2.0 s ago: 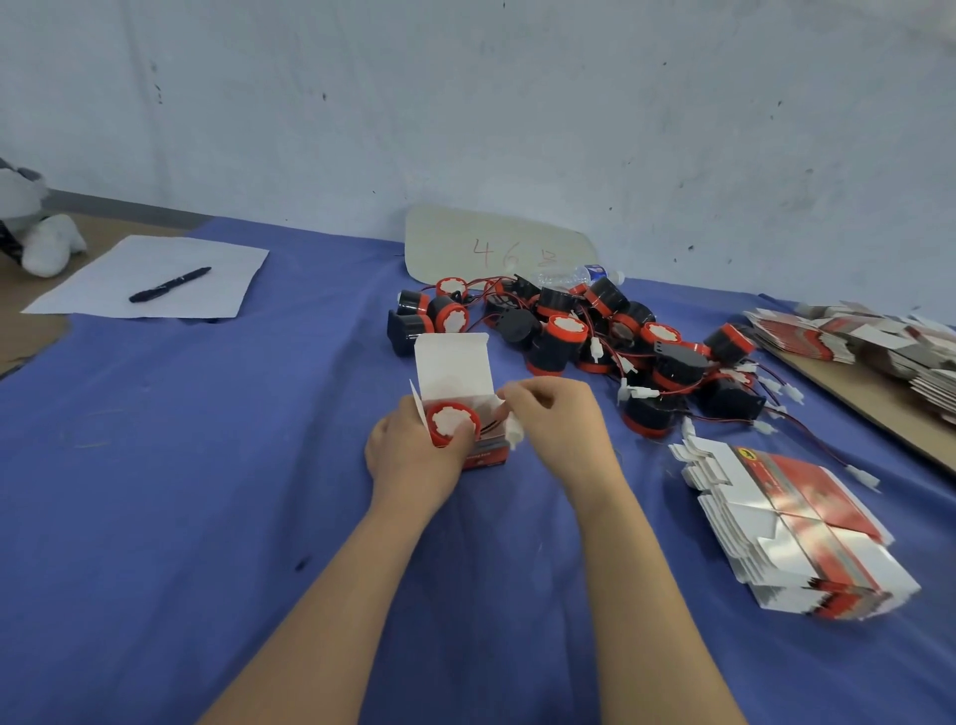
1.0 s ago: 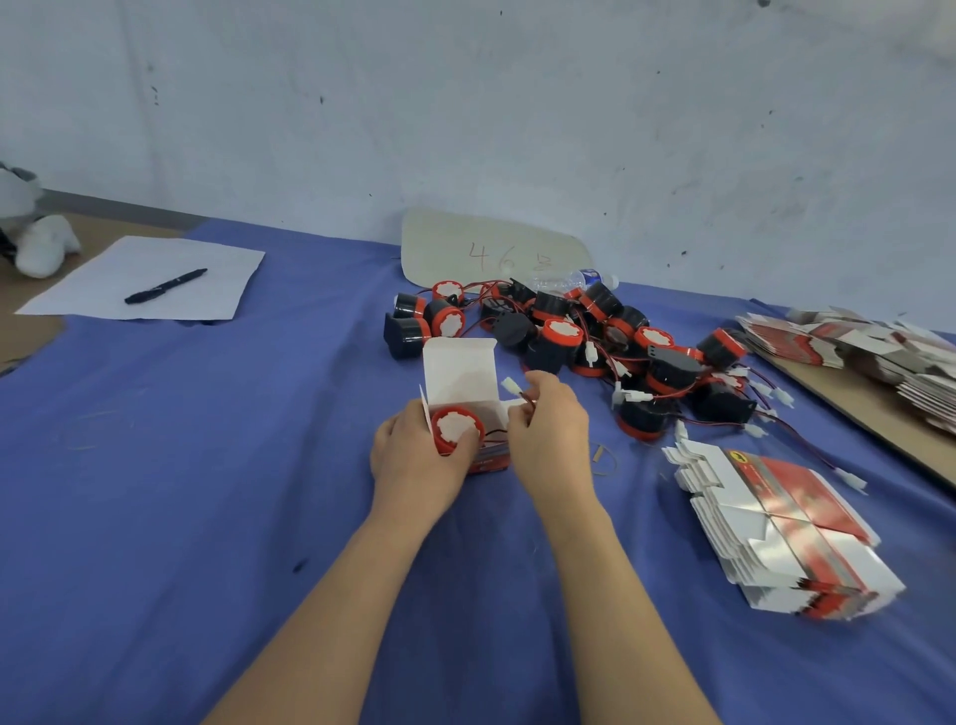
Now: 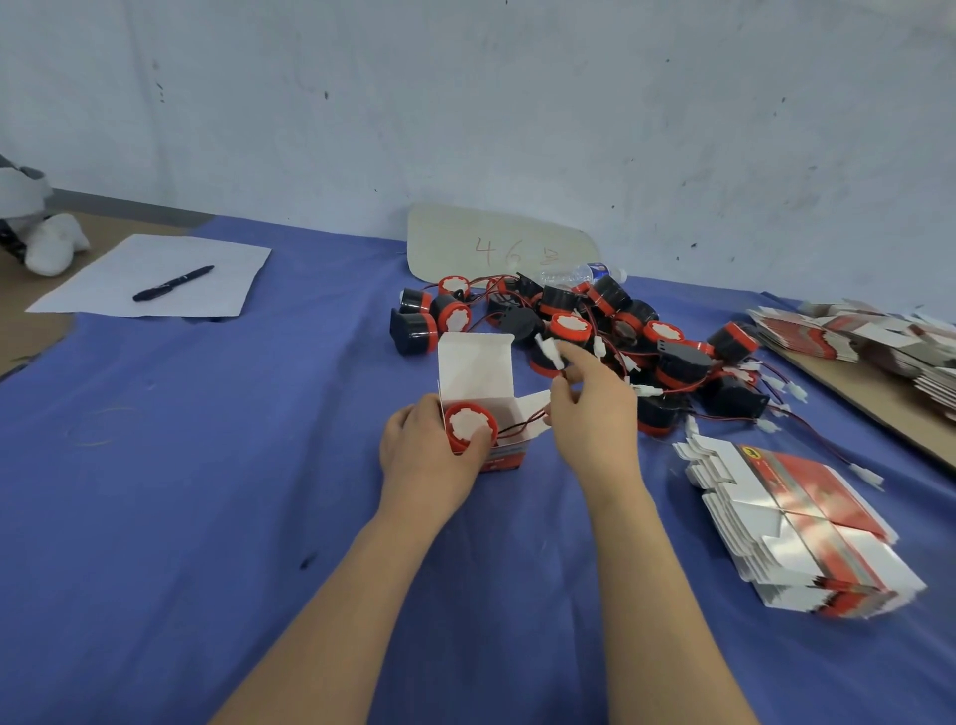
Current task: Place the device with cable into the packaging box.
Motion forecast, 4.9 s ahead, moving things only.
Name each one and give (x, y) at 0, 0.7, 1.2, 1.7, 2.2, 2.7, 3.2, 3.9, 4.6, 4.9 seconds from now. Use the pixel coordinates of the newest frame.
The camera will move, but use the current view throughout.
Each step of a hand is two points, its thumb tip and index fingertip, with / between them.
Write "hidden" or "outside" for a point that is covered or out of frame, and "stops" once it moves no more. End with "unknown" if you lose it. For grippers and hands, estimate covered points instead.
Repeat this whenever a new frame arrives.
left hand: (481, 418)/(449, 399) (481, 420)/(452, 412) (480, 419)/(451, 405) (480, 419)/(449, 405) (486, 421)/(451, 412) (485, 415)/(456, 422) (480, 419)/(449, 413) (483, 421)/(448, 409) (484, 421)/(452, 415) (486, 418)/(439, 378)
right hand: (563, 374)/(558, 333) (511, 392)/(525, 351) (509, 400)/(501, 368) (516, 406)/(498, 405) (505, 401)/(481, 383) (490, 397)/(498, 431) (540, 409)/(527, 392) (504, 410)/(510, 434) (528, 410)/(515, 418) (537, 383)/(517, 414)

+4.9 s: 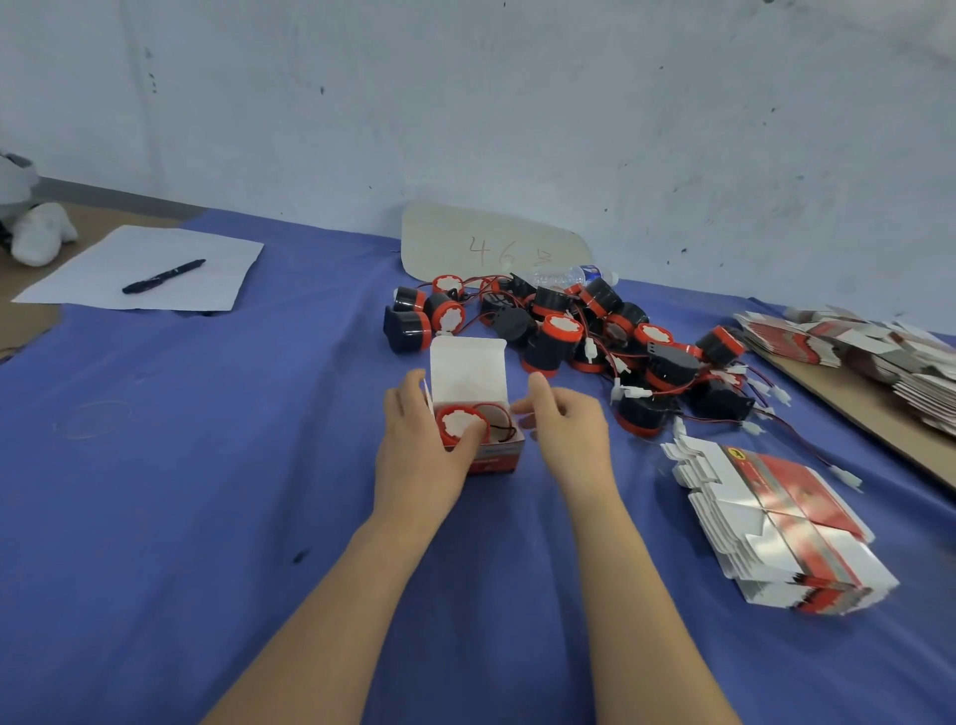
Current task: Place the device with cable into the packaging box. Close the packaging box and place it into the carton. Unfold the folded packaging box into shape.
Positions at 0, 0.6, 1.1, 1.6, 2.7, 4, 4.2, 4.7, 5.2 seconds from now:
red and white packaging box: (478, 432) (489, 450) (491, 436) (484, 431) (473, 427) outside outside hidden hidden
left hand: (478, 416)/(432, 376) (439, 419)/(463, 403) (481, 436)/(480, 392) (455, 412)/(456, 376) (460, 418)/(442, 374) outside outside outside (470, 339)/(474, 341)
right hand: (529, 382)/(509, 413) (498, 432)/(487, 390) (495, 419)/(490, 395) (485, 412)/(483, 390) (502, 397)/(497, 387) outside unknown

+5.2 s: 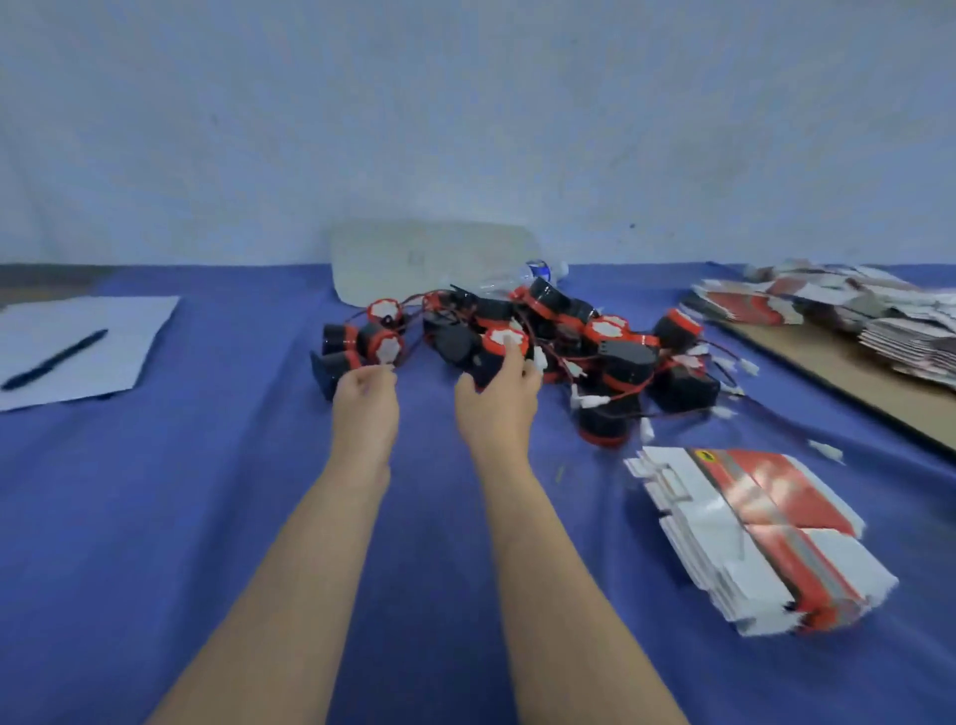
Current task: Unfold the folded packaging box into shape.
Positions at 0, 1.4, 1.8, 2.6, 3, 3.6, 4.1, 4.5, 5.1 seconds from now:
red and white packaging box: (769, 516) (711, 486) (647, 472) (542, 445) (482, 380) (306, 443) (335, 466) (362, 482) (364, 461)
black and red device with cable: (497, 353) (404, 395) stops
bunch of flat red and white boxes: (766, 532) (710, 507) (646, 496) (544, 479) (504, 527) stops
left hand: (388, 375)/(391, 377) (663, 470)/(601, 449) (611, 461)/(619, 457) (490, 425)/(459, 405) (424, 341)/(440, 300) (274, 416)/(252, 391) (316, 422)/(312, 421) (373, 450)/(337, 403) (324, 430)/(325, 381)
right hand: (466, 369)/(506, 332) (723, 487)/(755, 490) (663, 471)/(696, 447) (542, 469)/(575, 435) (490, 369)/(518, 306) (393, 414)/(375, 395) (369, 428)/(364, 443) (409, 461)/(392, 415) (422, 420)/(396, 404)

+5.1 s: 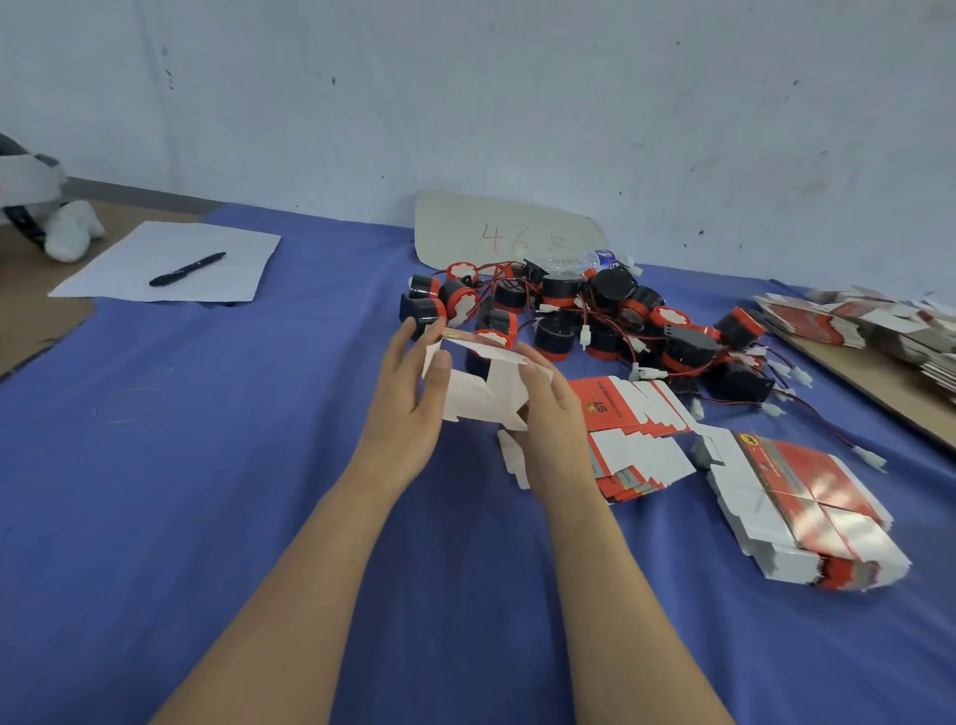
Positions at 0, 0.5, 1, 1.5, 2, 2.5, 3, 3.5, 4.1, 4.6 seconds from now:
red and white packaging box: (478, 381) (507, 398) (464, 375) (490, 389) (475, 394) (433, 383) (443, 390) (478, 377) (472, 379) (469, 375)
left hand: (446, 351)/(447, 312) (527, 426)/(498, 339) (432, 348)/(425, 316) (463, 364)/(465, 324) (438, 375)/(449, 354) (414, 366)/(404, 326) (420, 365)/(423, 318) (435, 360)/(447, 342) (426, 346)/(463, 331) (434, 336)/(465, 318)
right hand: (520, 363)/(503, 343) (561, 358)/(526, 355) (493, 357)/(475, 343) (496, 378)/(500, 337) (475, 381)/(484, 336) (466, 363)/(464, 321) (445, 397)/(426, 353) (470, 384)/(480, 337) (474, 371)/(480, 341) (466, 369)/(476, 332)

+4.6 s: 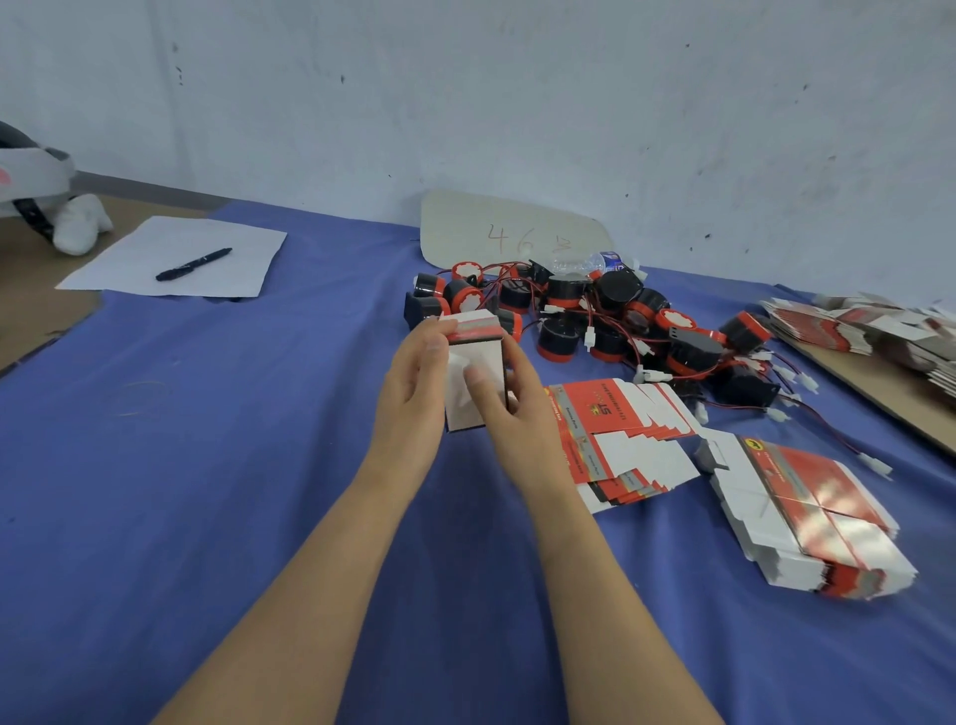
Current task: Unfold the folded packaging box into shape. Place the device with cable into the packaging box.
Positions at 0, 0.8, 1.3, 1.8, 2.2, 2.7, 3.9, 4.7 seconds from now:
red and white packaging box: (474, 374) (445, 385) (449, 395) (452, 403) (472, 393) (450, 402) (481, 381) (429, 373)
left hand: (440, 335)/(471, 317) (411, 357)/(431, 347) (407, 392)/(424, 362) (387, 340)/(421, 367) (418, 335)/(440, 367) (380, 333)/(432, 364) (451, 362)/(458, 355) (416, 355)/(408, 345)
right hand: (471, 368)/(482, 331) (462, 386)/(476, 351) (479, 379)/(472, 373) (494, 351)/(466, 379) (512, 367)/(504, 387) (508, 358)/(505, 402) (510, 371)/(511, 361) (474, 347)/(448, 369)

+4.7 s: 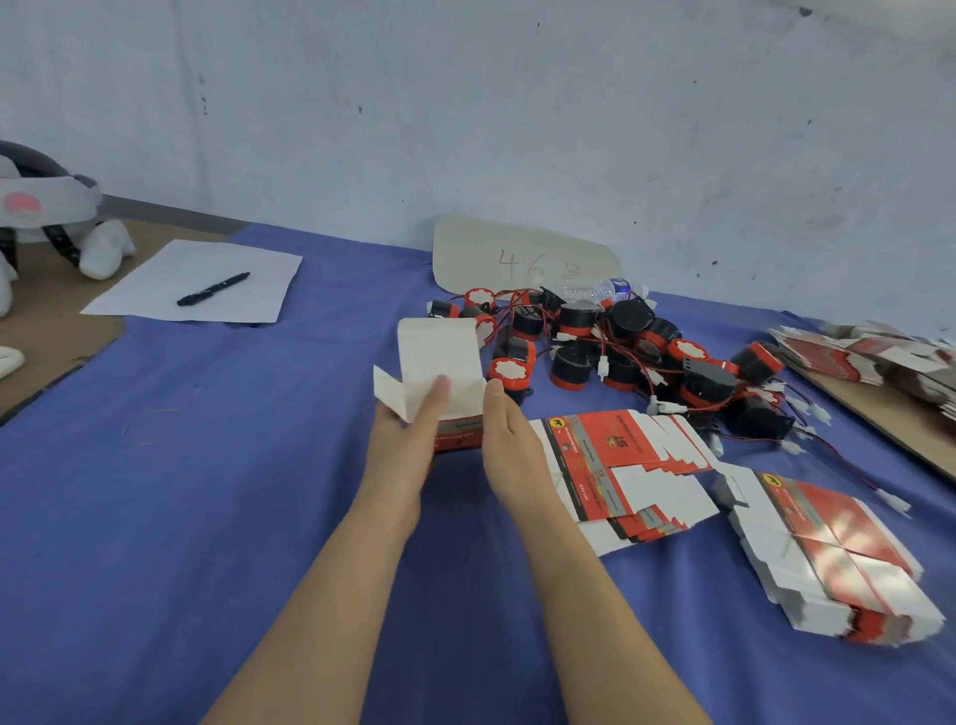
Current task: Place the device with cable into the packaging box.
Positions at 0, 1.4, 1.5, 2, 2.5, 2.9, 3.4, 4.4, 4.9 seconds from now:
red and white packaging box: (447, 404) (452, 426) (453, 426) (454, 428) (494, 444) (488, 441) (479, 435) stops
black and red device with cable: (509, 377) (465, 411) (466, 411) (453, 426) (479, 445) (480, 442) (471, 435) stops
left hand: (435, 386)/(426, 374) (425, 390)/(437, 406) (424, 391)/(437, 402) (441, 420)/(442, 405) (481, 433)/(475, 411) (474, 425)/(458, 403) (462, 422)/(448, 400) (461, 422)/(457, 401) (464, 423)/(457, 405)
right hand: (492, 379)/(466, 399) (440, 415)/(475, 390) (439, 415)/(473, 392) (444, 432)/(455, 424) (552, 396)/(559, 391) (549, 381)/(545, 355) (513, 412)/(507, 407) (515, 411)/(501, 410) (516, 414)/(507, 401)

